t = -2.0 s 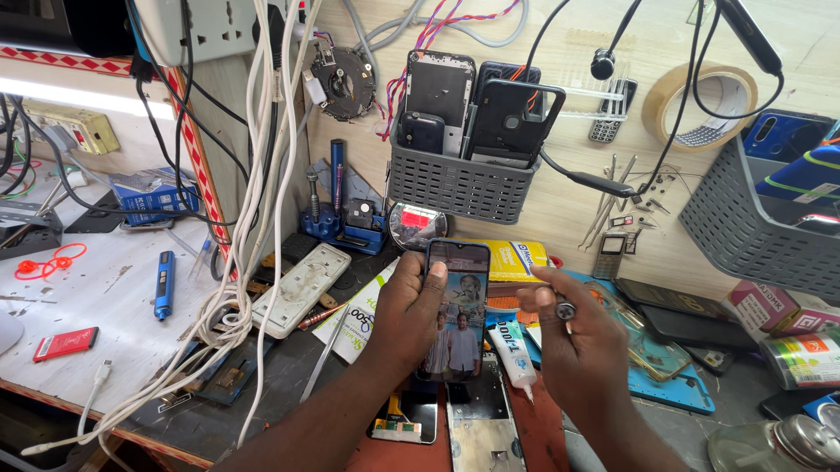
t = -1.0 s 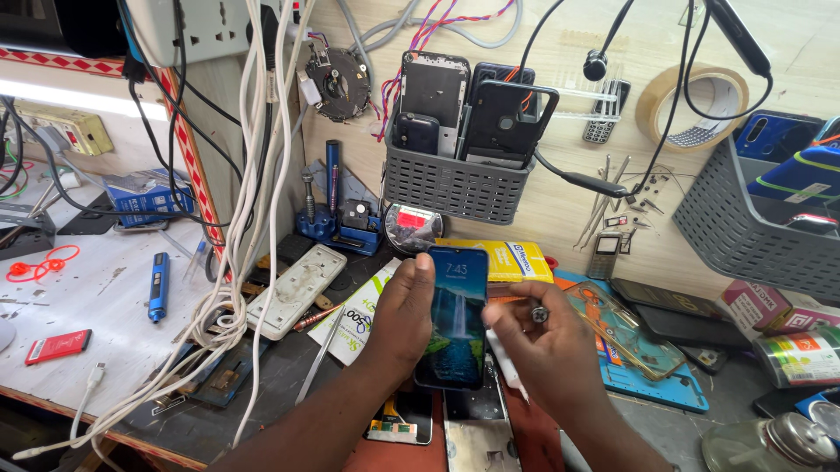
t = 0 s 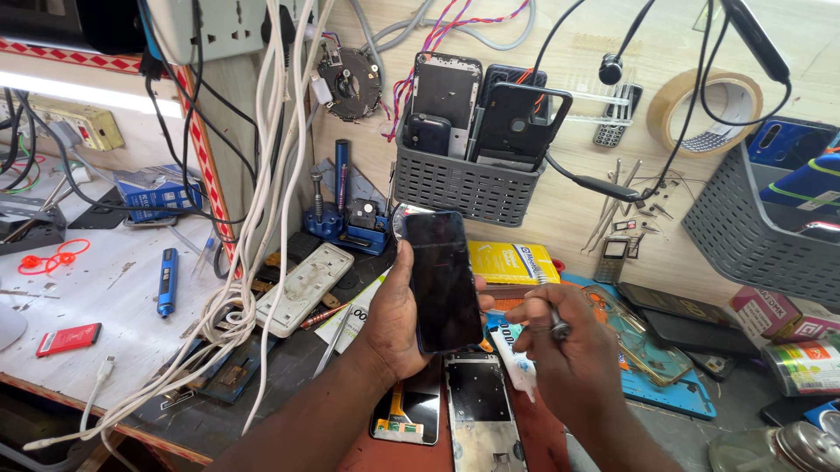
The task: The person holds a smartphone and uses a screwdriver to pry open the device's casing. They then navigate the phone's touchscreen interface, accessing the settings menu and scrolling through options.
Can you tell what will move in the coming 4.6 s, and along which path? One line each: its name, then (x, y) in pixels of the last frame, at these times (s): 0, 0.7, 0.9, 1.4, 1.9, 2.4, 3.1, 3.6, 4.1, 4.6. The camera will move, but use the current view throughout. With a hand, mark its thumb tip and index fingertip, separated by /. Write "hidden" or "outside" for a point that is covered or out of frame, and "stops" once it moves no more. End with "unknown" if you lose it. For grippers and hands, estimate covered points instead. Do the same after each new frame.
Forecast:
blue-edged smartphone: (444, 282) (461, 300) (462, 304) (473, 327) (479, 340) (480, 342) (480, 340) (477, 352) (477, 352) (478, 328)
silver precision screwdriver: (553, 315) (574, 298) (573, 301) (561, 311) hidden hidden hidden (560, 292) (553, 308) (551, 308)
left hand: (396, 242)/(467, 265) (420, 249)/(494, 274) (418, 248)/(497, 276) (437, 256)/(512, 292) (451, 269)/(518, 315) (458, 272)/(518, 320) (454, 272)/(520, 321) (457, 281)/(515, 334) (457, 281)/(517, 335) (450, 268)/(513, 304)
right hand: (521, 318)/(523, 306) (512, 320)/(516, 302) (519, 316)/(524, 300) (536, 309)/(530, 292) (541, 322)/(535, 317) (541, 324)/(535, 319) (542, 320)/(530, 312) (534, 331)/(519, 310) (535, 343)/(517, 314) (530, 320)/(520, 299)

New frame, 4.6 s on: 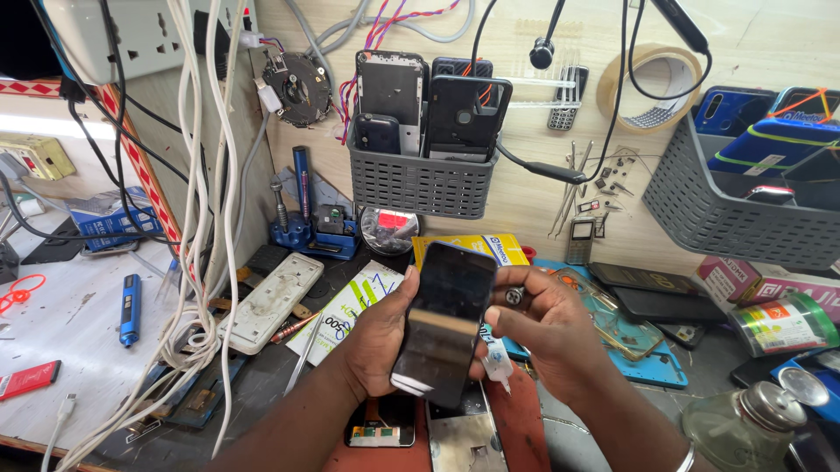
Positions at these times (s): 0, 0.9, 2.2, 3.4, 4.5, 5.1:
blue-edged smartphone: (444, 324) (425, 301) (450, 343) (443, 307) (437, 323) (445, 347)
silver precision screwdriver: (514, 296) (540, 279) (504, 321) (479, 319) (506, 297) (498, 334)
left hand: (410, 267)/(477, 297) (423, 276)/(452, 282) (459, 314)/(486, 312) (418, 263)/(437, 282) (447, 297)/(455, 280) (459, 328)/(477, 308)
right hand: (494, 311)/(485, 291) (482, 305)/(484, 289) (481, 335)/(480, 327) (450, 350)/(446, 315) (459, 339)/(461, 340) (472, 351)/(473, 345)

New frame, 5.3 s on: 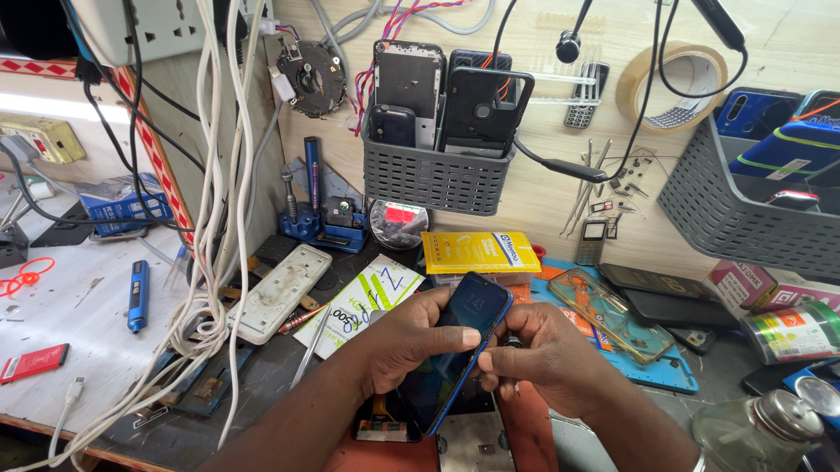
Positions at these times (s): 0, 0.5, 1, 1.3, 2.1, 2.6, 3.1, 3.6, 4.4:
blue-edged smartphone: (457, 351) (457, 318) (450, 313) (456, 317) (439, 314) stops
silver precision screwdriver: (508, 332) (504, 323) (489, 323) (492, 333) (511, 315) (546, 291) (526, 302) stops
left hand: (476, 336)/(488, 313) (422, 259)/(472, 271) (408, 257)/(460, 263) (439, 300)/(454, 267) (429, 281)/(444, 272) (409, 255)/(448, 260) stops
right hand: (486, 358)/(484, 353) (458, 363)/(468, 329) (452, 362)/(457, 319) (456, 341)/(460, 333) (489, 312)/(479, 298) (535, 287)/(535, 283) (515, 300)/(512, 287) stops

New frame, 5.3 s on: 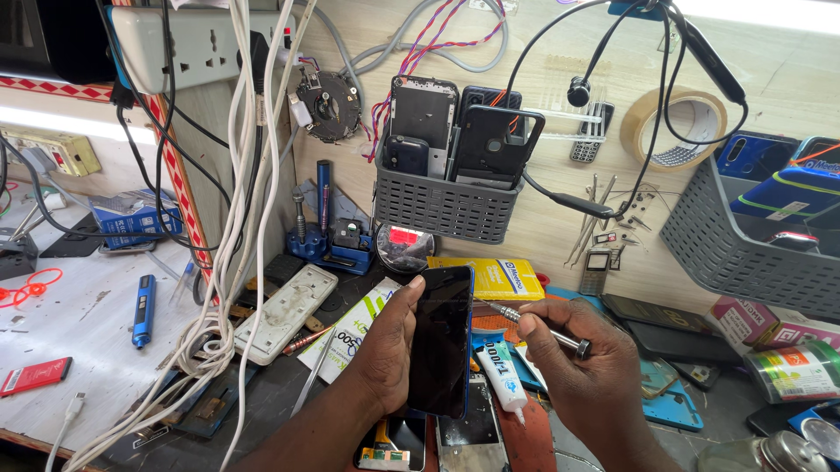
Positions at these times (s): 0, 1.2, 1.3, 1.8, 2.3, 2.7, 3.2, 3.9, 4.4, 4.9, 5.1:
silver precision screwdriver: (537, 328) (530, 332) (534, 332) (568, 308) (532, 363) (536, 336) (535, 338) (533, 330) (545, 311) (549, 342) (531, 358)
left hand: (419, 277)/(461, 285) (440, 320)/(446, 292) (440, 320)/(447, 292) (445, 312)/(451, 303) (446, 322)/(457, 307) (441, 315)/(453, 307) (441, 316)/(445, 309) (441, 322)/(442, 290) (447, 331)/(449, 289) (437, 324)/(447, 289) (431, 321)/(447, 291)
right hand: (525, 325)/(521, 315) (518, 327)/(517, 314) (517, 328)/(517, 315) (564, 298)/(556, 303) (538, 306)/(522, 350) (520, 332)/(524, 324) (518, 335)/(520, 329) (516, 326)/(522, 319) (558, 299)/(537, 305) (509, 333)/(513, 322) (489, 349)/(484, 331)

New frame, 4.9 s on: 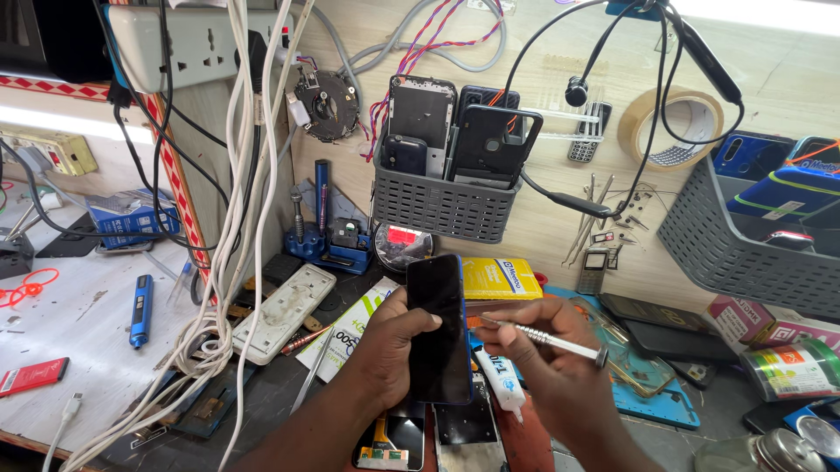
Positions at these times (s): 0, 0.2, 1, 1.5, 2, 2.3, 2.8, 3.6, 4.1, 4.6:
blue-edged smartphone: (438, 328) (434, 328) (440, 336) (440, 335) (437, 333) (439, 334) (443, 345) (444, 349) (445, 348) (465, 354)
silver precision screwdriver: (549, 340) (531, 356) (530, 358) (536, 353) (532, 347) (538, 346) (539, 358) (526, 368) (526, 365) (547, 378)
left hand: (436, 322)/(446, 287) (430, 318)/(447, 288) (440, 328)/(453, 285) (443, 325)/(450, 281) (436, 314)/(444, 286) (431, 302)/(443, 288) (439, 307)/(457, 296) (442, 311)/(461, 295) (442, 310)/(460, 296) (460, 325)/(478, 310)
right hand: (509, 330)/(512, 319) (488, 346)/(484, 329) (487, 347)/(478, 330) (491, 343)/(480, 330) (492, 336)/(479, 326) (501, 334)/(487, 321) (502, 336)/(500, 319) (487, 344)/(489, 325) (487, 344)/(487, 322) (506, 351)/(509, 329)

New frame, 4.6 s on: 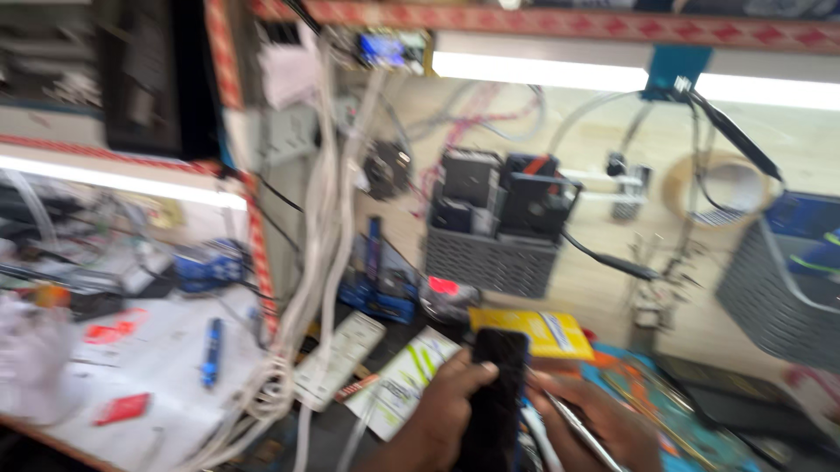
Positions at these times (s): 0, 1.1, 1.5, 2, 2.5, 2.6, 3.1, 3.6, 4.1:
blue-edged smartphone: (495, 400) (465, 393) (464, 396) (466, 397) (465, 396) (465, 395) (477, 384) (459, 376) (458, 375)
silver precision screwdriver: (577, 430) (547, 415) (544, 419) (548, 420) (548, 423) (549, 421) (512, 411) (539, 422) (496, 450)
left hand: (490, 370)/(508, 356) (464, 359)/(481, 349) (463, 359)/(481, 346) (463, 359)/(480, 351) (464, 358)/(481, 344) (464, 357)/(481, 343) (455, 336)/(476, 345) (430, 322)/(459, 329) (432, 323)/(451, 341)
right hand: (536, 399)/(538, 377) (508, 393)/(510, 372) (506, 395)/(509, 372) (507, 394)/(509, 373) (508, 395)/(509, 374) (510, 394)/(511, 373) (482, 399)/(512, 379) (501, 395)/(505, 389) (462, 465)/(452, 406)

